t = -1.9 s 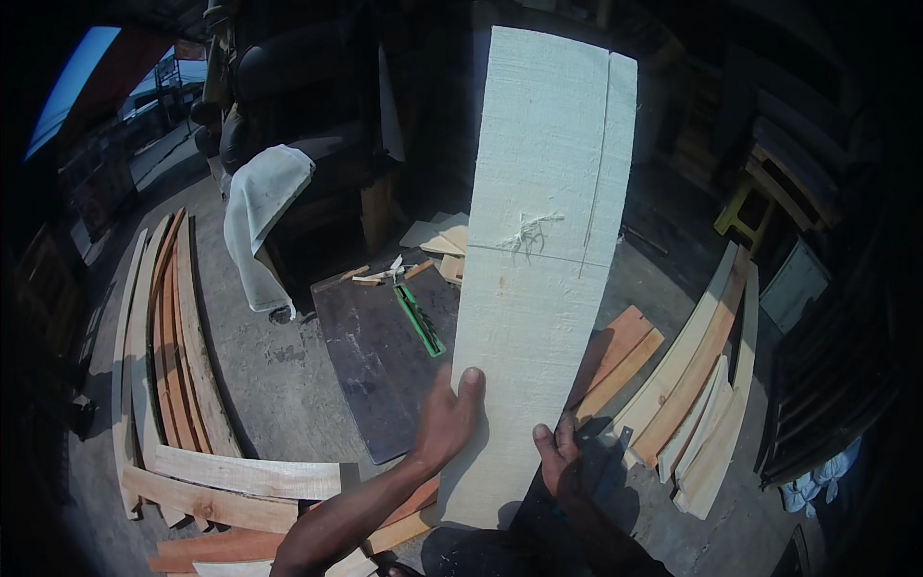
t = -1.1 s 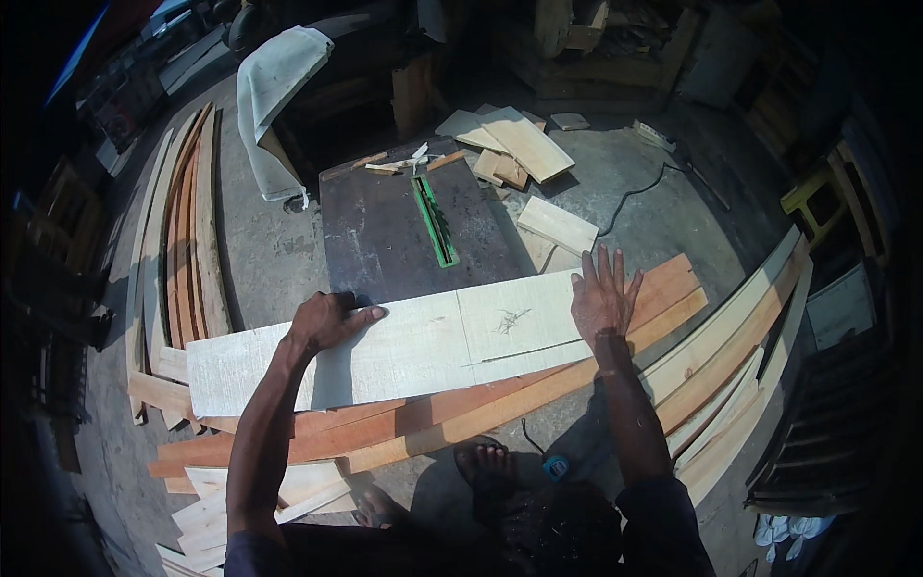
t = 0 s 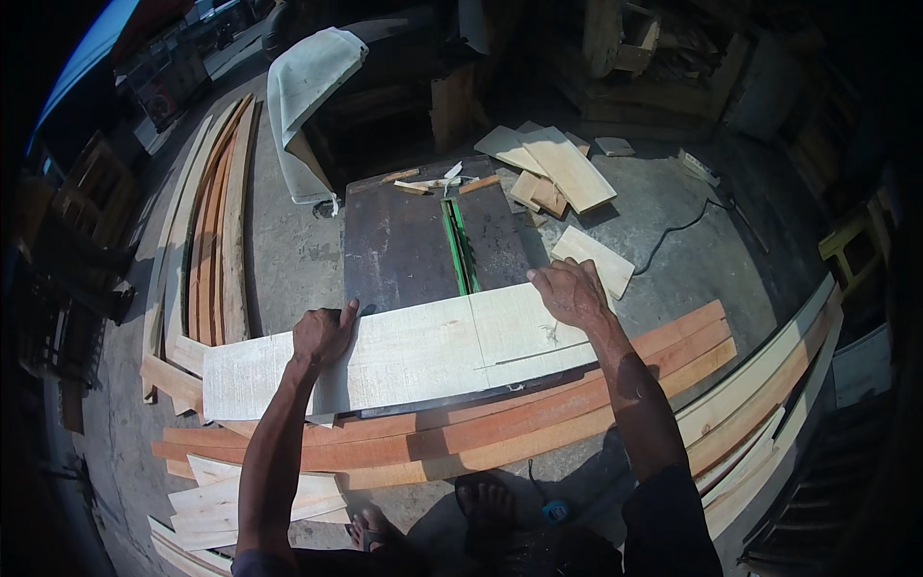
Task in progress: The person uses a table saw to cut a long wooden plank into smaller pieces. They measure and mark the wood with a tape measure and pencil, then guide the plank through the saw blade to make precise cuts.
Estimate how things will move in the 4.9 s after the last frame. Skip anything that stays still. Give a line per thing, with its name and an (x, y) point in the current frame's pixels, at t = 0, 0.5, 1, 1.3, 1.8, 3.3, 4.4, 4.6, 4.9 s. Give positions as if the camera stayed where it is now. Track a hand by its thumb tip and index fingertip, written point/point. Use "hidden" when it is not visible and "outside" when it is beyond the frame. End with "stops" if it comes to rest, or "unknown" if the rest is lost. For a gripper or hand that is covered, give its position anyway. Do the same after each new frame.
long pale wooden plank: (415, 352) (416, 347) (416, 347) (417, 347) (415, 343) (416, 331) (412, 321) stops
left hand: (353, 302)/(337, 329) (350, 294)/(335, 325) (352, 297)/(338, 327) (351, 296)/(337, 325) (351, 293)/(335, 324) (351, 282)/(335, 311) (351, 272)/(335, 300) stops
right hand: (537, 273)/(545, 285) (535, 268)/(543, 278) (537, 271)/(544, 278) (537, 268)/(543, 278) (536, 265)/(542, 275) (532, 254)/(539, 265) (529, 244)/(541, 258) stops

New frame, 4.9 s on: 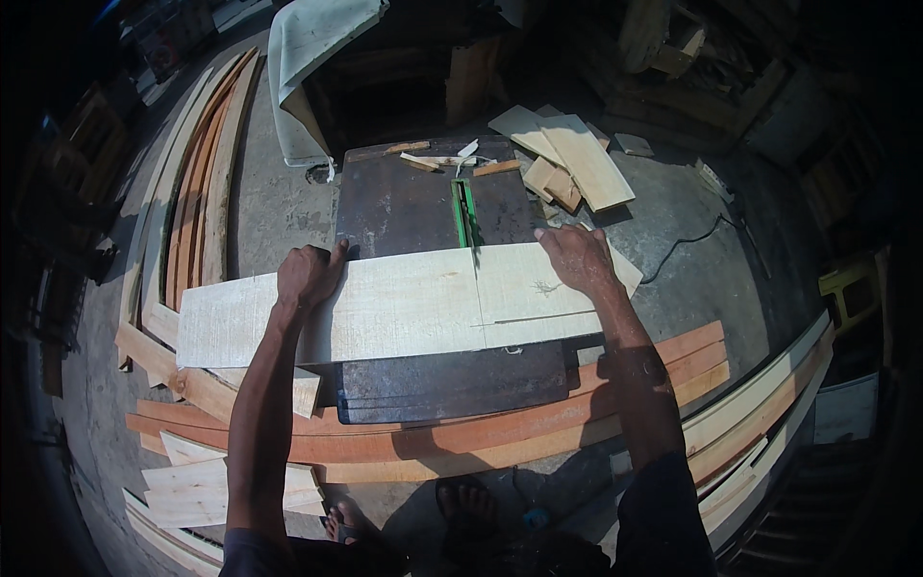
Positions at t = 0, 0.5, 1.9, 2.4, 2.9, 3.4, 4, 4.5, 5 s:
long pale wooden plank: (404, 306) (404, 298) (404, 279) (403, 275) (403, 273) (402, 272) (405, 310) (411, 424) (408, 227)
left hand: (343, 242)/(322, 271) (345, 237)/(322, 264) (346, 222)/(322, 248) (346, 218)/(322, 244) (346, 217)/(320, 239) (346, 215)/(320, 239) (344, 247)/(324, 275) (320, 341)/(304, 383) (390, 357)/(386, 382)
right hand: (543, 233)/(553, 250) (542, 227)/(554, 245) (538, 212)/(550, 230) (537, 209)/(552, 231) (536, 207)/(551, 228) (535, 207)/(550, 229) (545, 245)/(558, 259) (664, 333)/(668, 322) (526, 443)/(521, 376)

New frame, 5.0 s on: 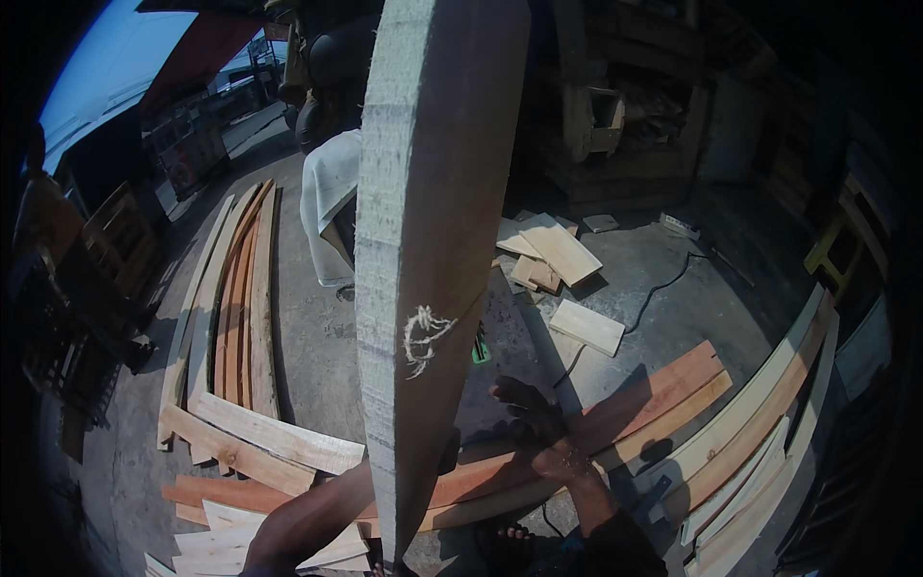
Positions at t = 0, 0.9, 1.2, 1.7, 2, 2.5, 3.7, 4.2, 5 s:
long pale wooden plank: (425, 317) (561, 405) (557, 390) (548, 382) (546, 378) (539, 368) (524, 334) stops
left hand: (422, 411)/(421, 439) (365, 397)/(354, 385) (377, 405)/(365, 394) (371, 410)/(370, 404) (368, 411)/(369, 405) (368, 399)/(368, 393) (363, 360)/(362, 356) (363, 355)/(362, 353) (363, 351)/(361, 349)
right hand: (521, 425)/(512, 389) (559, 379)/(565, 370) (555, 354)/(559, 355) (536, 341)/(545, 350) (531, 338)/(542, 345) (526, 328)/(539, 335) (511, 297)/(526, 304) (510, 294)/(524, 298) (508, 291)/(521, 294)

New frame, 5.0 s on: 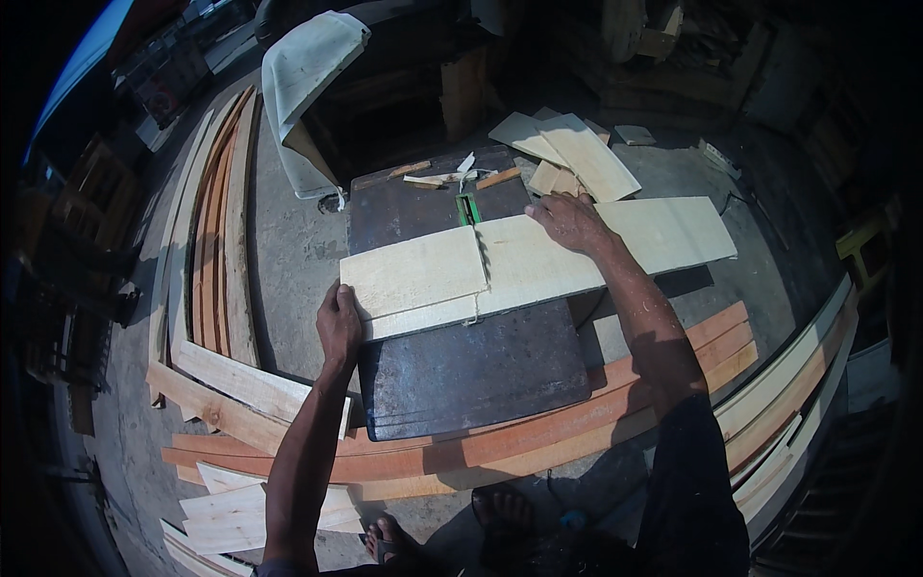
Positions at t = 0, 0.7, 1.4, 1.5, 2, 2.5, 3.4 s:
long pale wooden plank: (545, 258) (579, 371) (595, 485) (584, 510) (541, 489) (433, 503) (214, 458)
short rectangular pale wood offcut: (414, 271) (431, 374) (417, 279) (499, 192) (609, 199) (609, 199) hidden
left hand: (342, 286)/(341, 280) (364, 382)/(352, 379) (254, 306)/(287, 289) (381, 171)/(382, 185) (488, 508)/(465, 448) (379, 525)/(373, 510) (220, 512)/(245, 499)
right hand: (530, 209)/(545, 212) (563, 317)/(592, 327) (595, 438)/(613, 432) (588, 462)/(600, 453) (579, 435)/(598, 435) (460, 444)/(502, 443) (268, 473)/(286, 459)

